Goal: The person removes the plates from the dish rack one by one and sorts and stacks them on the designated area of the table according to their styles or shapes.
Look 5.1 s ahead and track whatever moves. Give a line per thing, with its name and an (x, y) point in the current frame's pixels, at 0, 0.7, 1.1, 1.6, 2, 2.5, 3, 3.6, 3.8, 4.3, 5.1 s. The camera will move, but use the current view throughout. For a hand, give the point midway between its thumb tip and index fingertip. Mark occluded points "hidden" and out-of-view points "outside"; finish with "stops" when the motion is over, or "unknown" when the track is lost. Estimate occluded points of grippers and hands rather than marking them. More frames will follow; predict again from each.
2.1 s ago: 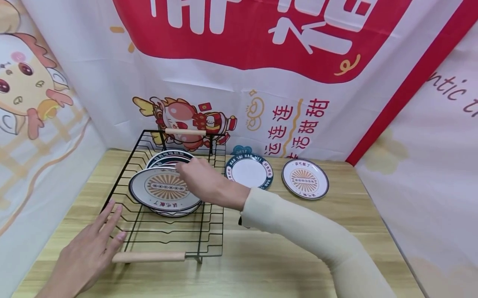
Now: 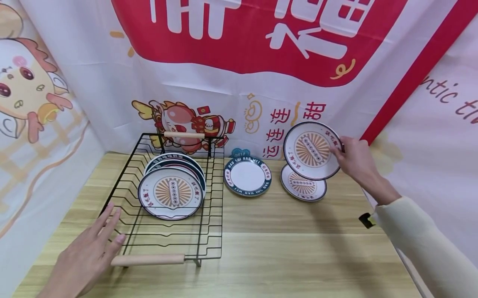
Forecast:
white plate with orange sunburst: (313, 150) (321, 171) (317, 178) (314, 181) (310, 181) (305, 181) stops
right hand: (327, 150) (335, 173) (329, 178) (328, 186) (324, 188) (320, 190) (316, 192) (319, 188) (317, 185) (294, 172) (233, 158)

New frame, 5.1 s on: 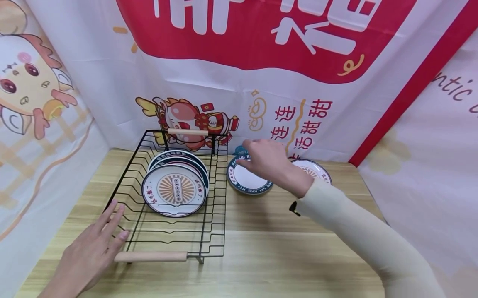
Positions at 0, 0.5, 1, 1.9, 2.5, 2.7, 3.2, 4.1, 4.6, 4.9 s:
white plate with orange sunburst: (175, 190) (175, 190) (175, 190) (174, 190) (175, 187) (176, 182) (181, 169) (231, 146) (268, 140) (292, 140)
right hand: (237, 156) (191, 168) (178, 175) (180, 174) (184, 173) (185, 169) (194, 159) (246, 140) (283, 135) (306, 137)

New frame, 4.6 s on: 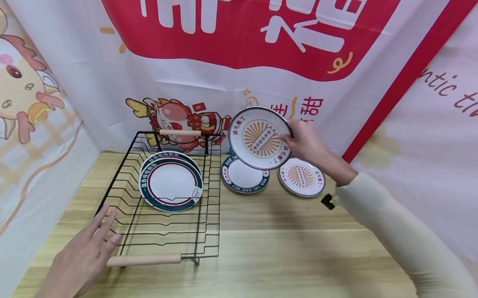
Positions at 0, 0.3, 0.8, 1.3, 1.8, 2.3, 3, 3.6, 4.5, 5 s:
white plate with orange sunburst: (261, 138) (284, 138) (311, 148) (321, 167) (321, 172) (315, 176) (308, 177) (301, 176) stops
right hand: (275, 134) (298, 135) (324, 146) (334, 163) (333, 172) (330, 178) (323, 184) (315, 186) (321, 179) (285, 159)

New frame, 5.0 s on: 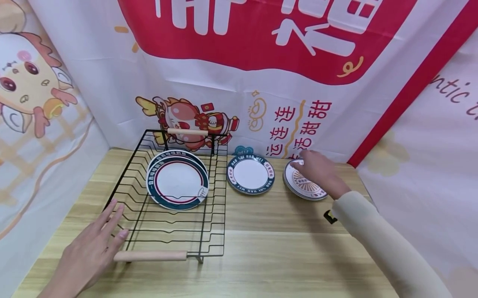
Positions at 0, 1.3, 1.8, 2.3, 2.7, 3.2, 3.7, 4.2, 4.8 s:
green-rimmed plate with red ring: (178, 182) (178, 182) (178, 182) (177, 182) (175, 181) (177, 168) (203, 151) (244, 156) (277, 186)
right hand: (292, 162) (188, 165) (183, 169) (184, 168) (183, 169) (192, 160) (223, 150) (262, 156) (293, 185)

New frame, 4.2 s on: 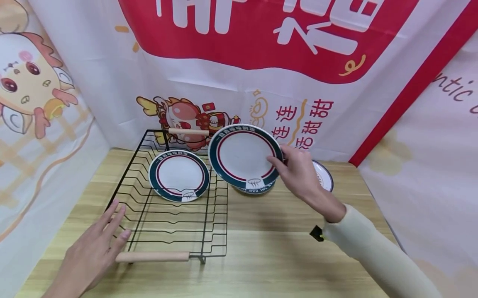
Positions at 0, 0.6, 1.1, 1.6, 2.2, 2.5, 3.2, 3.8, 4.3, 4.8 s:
green-rimmed plate with red ring: (246, 156) (279, 186) (273, 214) (265, 223) (262, 226) (260, 228) stops
right hand: (264, 155) (295, 185) (288, 208) (280, 218) (277, 222) (275, 225) (275, 225) (278, 216) (272, 195) (241, 170)

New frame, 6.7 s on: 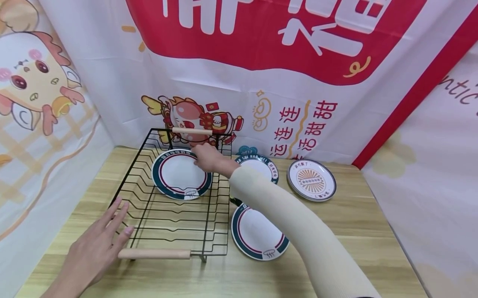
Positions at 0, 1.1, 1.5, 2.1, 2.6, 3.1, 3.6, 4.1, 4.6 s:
green-rimmed plate with red ring: (182, 174) (189, 156) (204, 153) (236, 156) (256, 167) (272, 184) (279, 207) (279, 215) (276, 224)
right hand: (189, 162) (202, 149) (220, 148) (251, 154) (272, 166) (288, 182) (293, 202) (293, 210) (289, 220)

